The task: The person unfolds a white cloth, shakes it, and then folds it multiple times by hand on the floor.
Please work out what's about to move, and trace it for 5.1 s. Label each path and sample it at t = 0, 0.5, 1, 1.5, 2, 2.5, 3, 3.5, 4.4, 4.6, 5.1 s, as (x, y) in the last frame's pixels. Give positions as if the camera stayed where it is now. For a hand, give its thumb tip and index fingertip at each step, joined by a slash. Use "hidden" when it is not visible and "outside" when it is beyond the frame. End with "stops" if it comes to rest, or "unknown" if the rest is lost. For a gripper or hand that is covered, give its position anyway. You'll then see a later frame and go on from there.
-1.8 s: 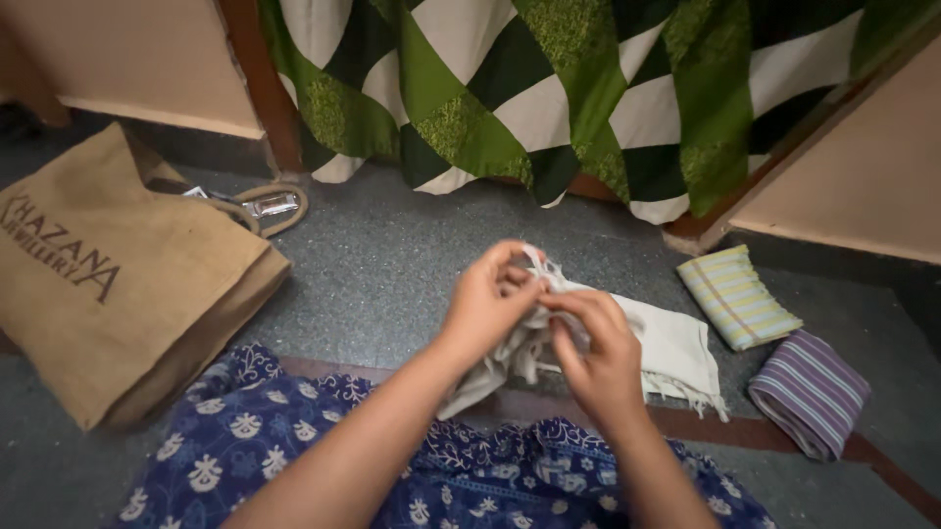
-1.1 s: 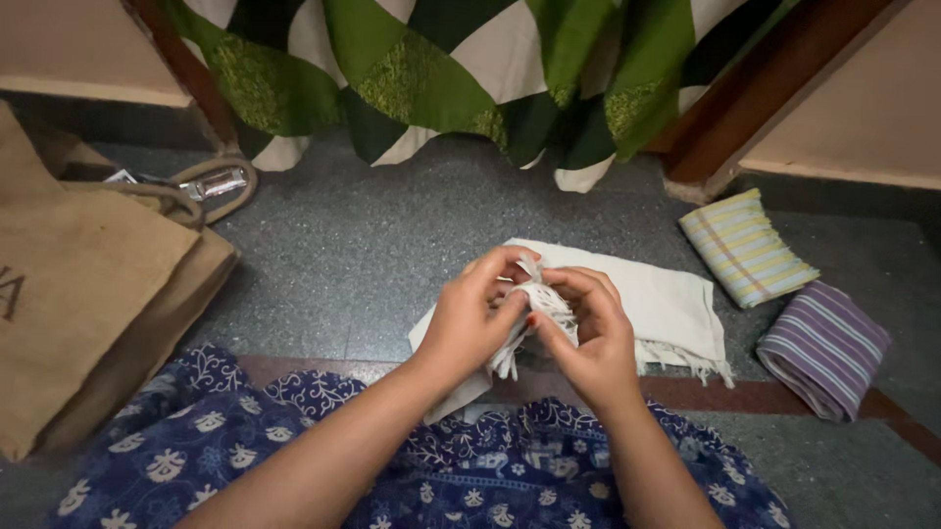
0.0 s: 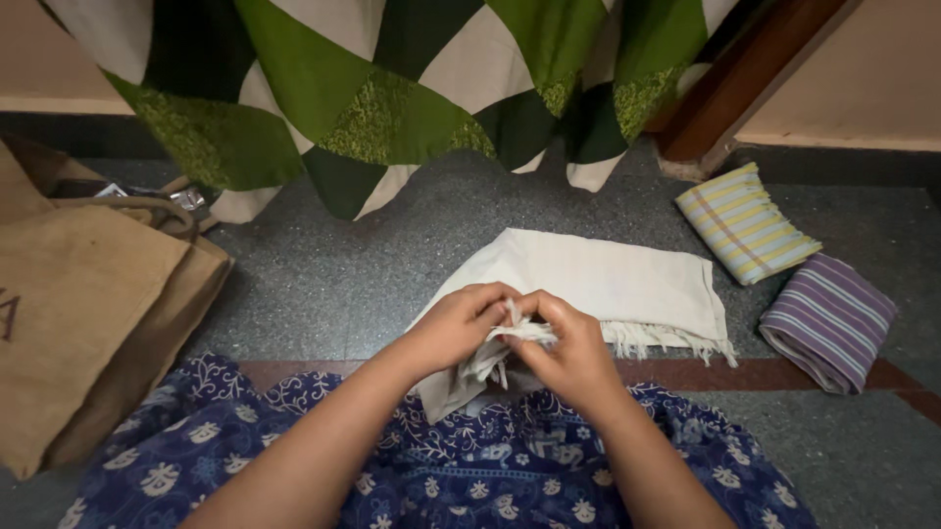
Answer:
white fringed cloth: (559, 301) (560, 302) (505, 271) (550, 170) hidden hidden (732, 80) outside outside outside (525, 98)
left hand: (501, 314)/(517, 302) (453, 280)/(453, 266) (305, 186)/(296, 178) (71, 119)/(67, 125) outside (809, 46)/outside (231, 148)/(232, 104) unknown
right hand: (511, 337)/(511, 317) (516, 340)/(511, 326) (752, 204)/(783, 208) unknown

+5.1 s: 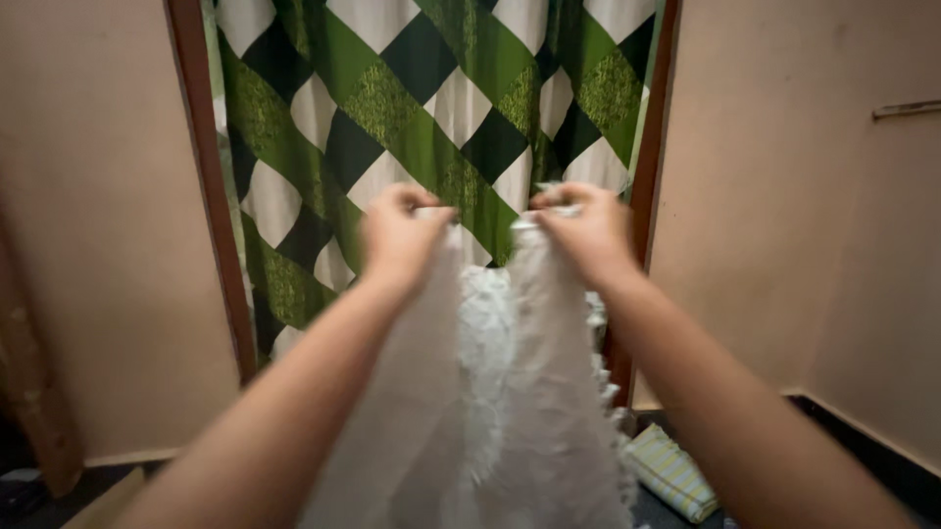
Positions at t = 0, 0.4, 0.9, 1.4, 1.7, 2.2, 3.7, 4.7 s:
white fringed cloth: (478, 419) (510, 433) (523, 417) (508, 404) (516, 400) (519, 427) outside outside
left hand: (439, 218)/(425, 214) (488, 244)/(488, 223) (505, 266)/(491, 221) (397, 347)/(383, 334) (386, 303)/(394, 261) (392, 356)/(403, 330) outside outside/(441, 528)
right hand: (541, 217)/(545, 207) (495, 237)/(481, 231) (519, 225)/(500, 205) (593, 189)/(582, 175) (599, 177)/(590, 163) (587, 245)/(575, 237) (604, 499)/(602, 487) (622, 498)/(621, 486)

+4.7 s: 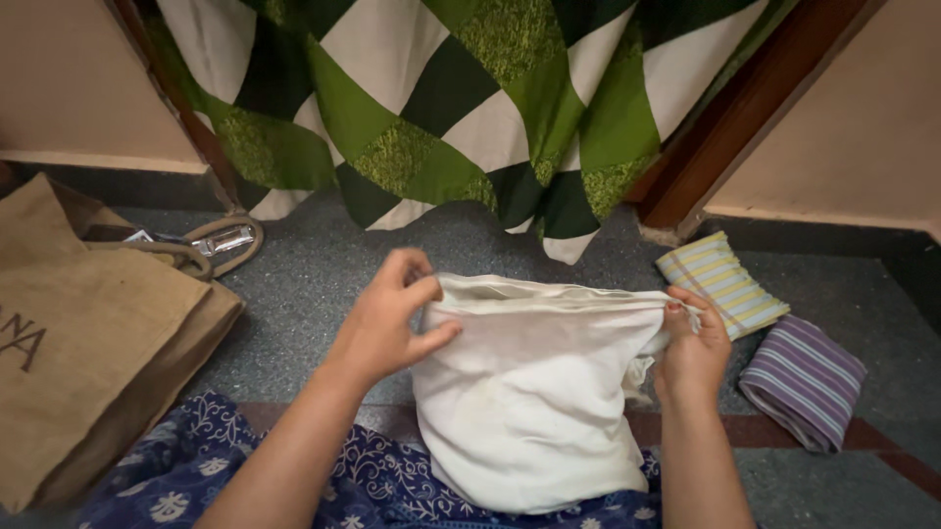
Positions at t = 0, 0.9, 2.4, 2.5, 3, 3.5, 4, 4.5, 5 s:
white fringed cloth: (532, 394) (523, 390) (526, 396) (526, 397) (526, 394) (518, 397) (535, 360) outside (538, 139)
left hand: (451, 326)/(432, 301) (424, 303)/(421, 283) (425, 297)/(417, 282) (425, 297)/(418, 282) (416, 283)/(412, 273) (393, 287)/(390, 280) (367, 196)/(374, 190) unknown
right hand: (669, 304)/(674, 292) (661, 301)/(665, 290) (659, 306)/(661, 294) (659, 306)/(660, 294) (657, 302)/(659, 291) (631, 312)/(623, 297) (732, 186)/(734, 165) unknown

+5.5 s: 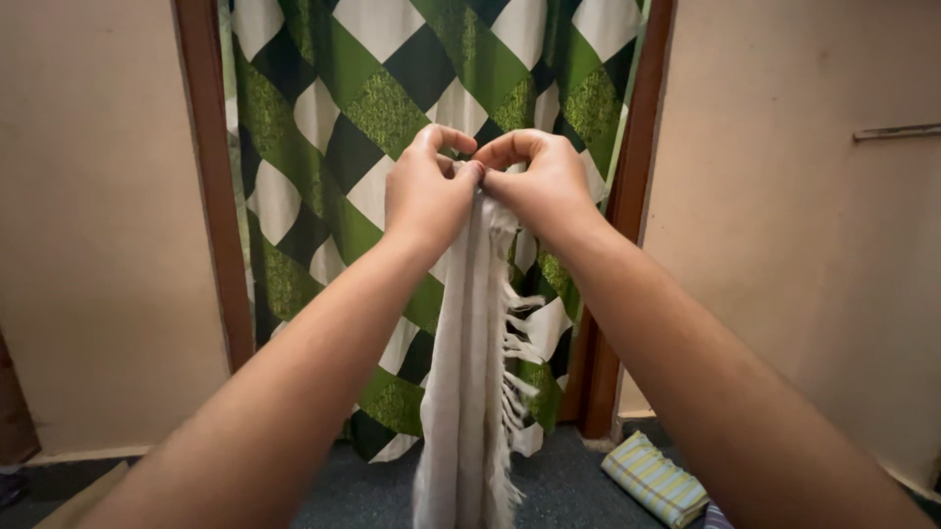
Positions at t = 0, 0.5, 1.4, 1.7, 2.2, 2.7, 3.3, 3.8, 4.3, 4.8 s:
white fringed cloth: (470, 375) (452, 380) (463, 376) (492, 387) (508, 416) (492, 463) outside outside stops
left hand: (476, 166)/(466, 150) (443, 165)/(431, 139) (443, 342)/(443, 269) (451, 357)/(472, 331) (444, 359)/(445, 341) (452, 360)/(447, 351) (450, 513)/(447, 510) (449, 528)/(454, 518) outside/(460, 511) outside/(459, 519)
right hand: (478, 176)/(481, 165) (464, 204)/(441, 162) (491, 183)/(494, 171) (498, 178)/(499, 188) (477, 264)/(473, 244) (479, 337)/(480, 305) outside/(495, 515) outside outside outside

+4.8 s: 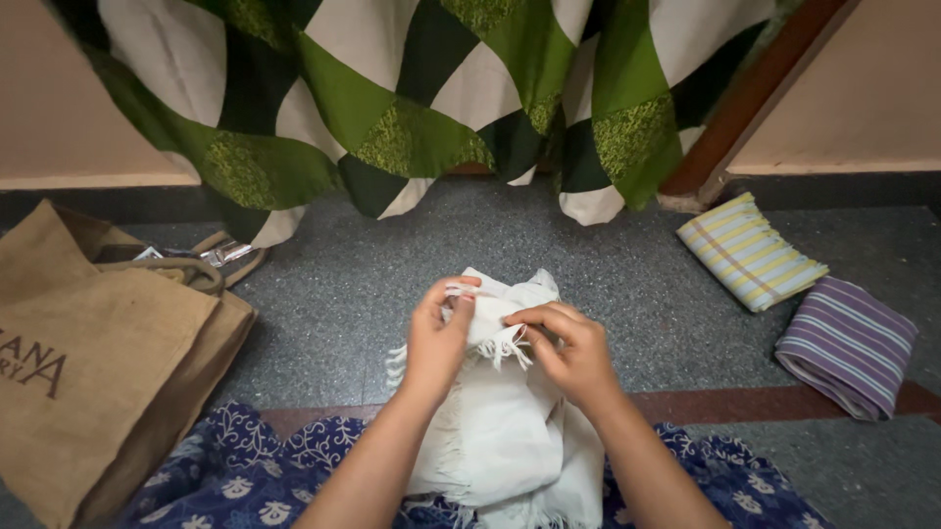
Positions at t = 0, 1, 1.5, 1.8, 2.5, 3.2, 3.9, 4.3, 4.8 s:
white fringed cloth: (500, 414) (506, 418) (497, 417) (462, 396) (383, 340) (221, 180) outside outside outside
left hand: (475, 299)/(480, 285) (509, 324)/(512, 318) (467, 315)/(475, 300) (337, 244)/(335, 246) outside unknown
right hand: (523, 331)/(516, 320) (525, 328)/(528, 317) (502, 361)/(514, 331) (509, 380)/(529, 360) (534, 364)/(537, 329) (686, 293)/(679, 282) unknown

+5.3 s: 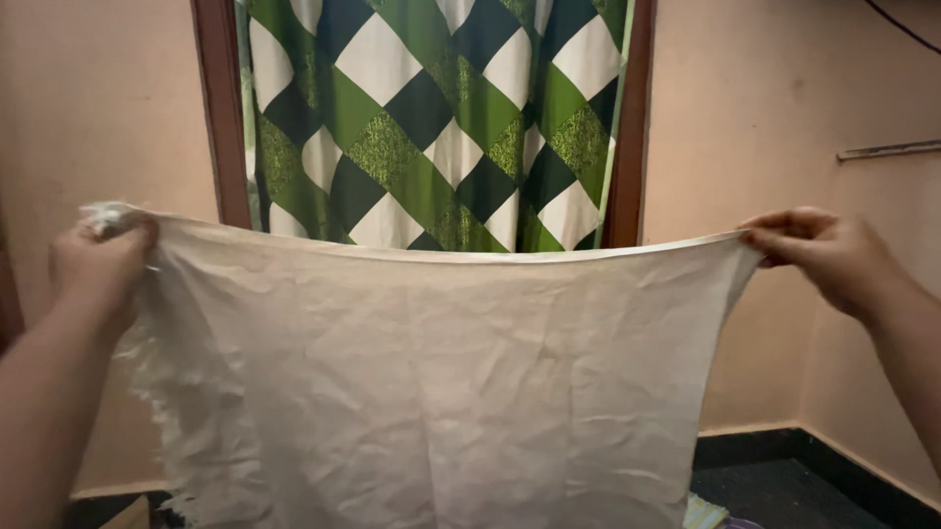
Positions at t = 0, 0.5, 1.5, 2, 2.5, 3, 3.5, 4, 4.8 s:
white fringed cloth: (434, 394) (459, 424) (485, 433) (487, 442) (424, 396) (442, 415) (457, 409) (462, 461) (527, 439)
left hand: (150, 230)/(141, 223) (234, 274)/(226, 284) (485, 250)/(489, 257) (483, 263)/(477, 258) (349, 224)/(343, 223) (322, 247)/(326, 237) (318, 221)/(317, 201) (476, 269)/(477, 242) (462, 470)/(473, 446)
right hand: (768, 236)/(759, 229) (674, 284)/(681, 286) (502, 257)/(500, 255) (495, 266)/(492, 272) (525, 390)/(541, 372) (552, 301)/(570, 295) (584, 257)/(588, 239) (467, 312)/(463, 256) (503, 258)/(499, 239)

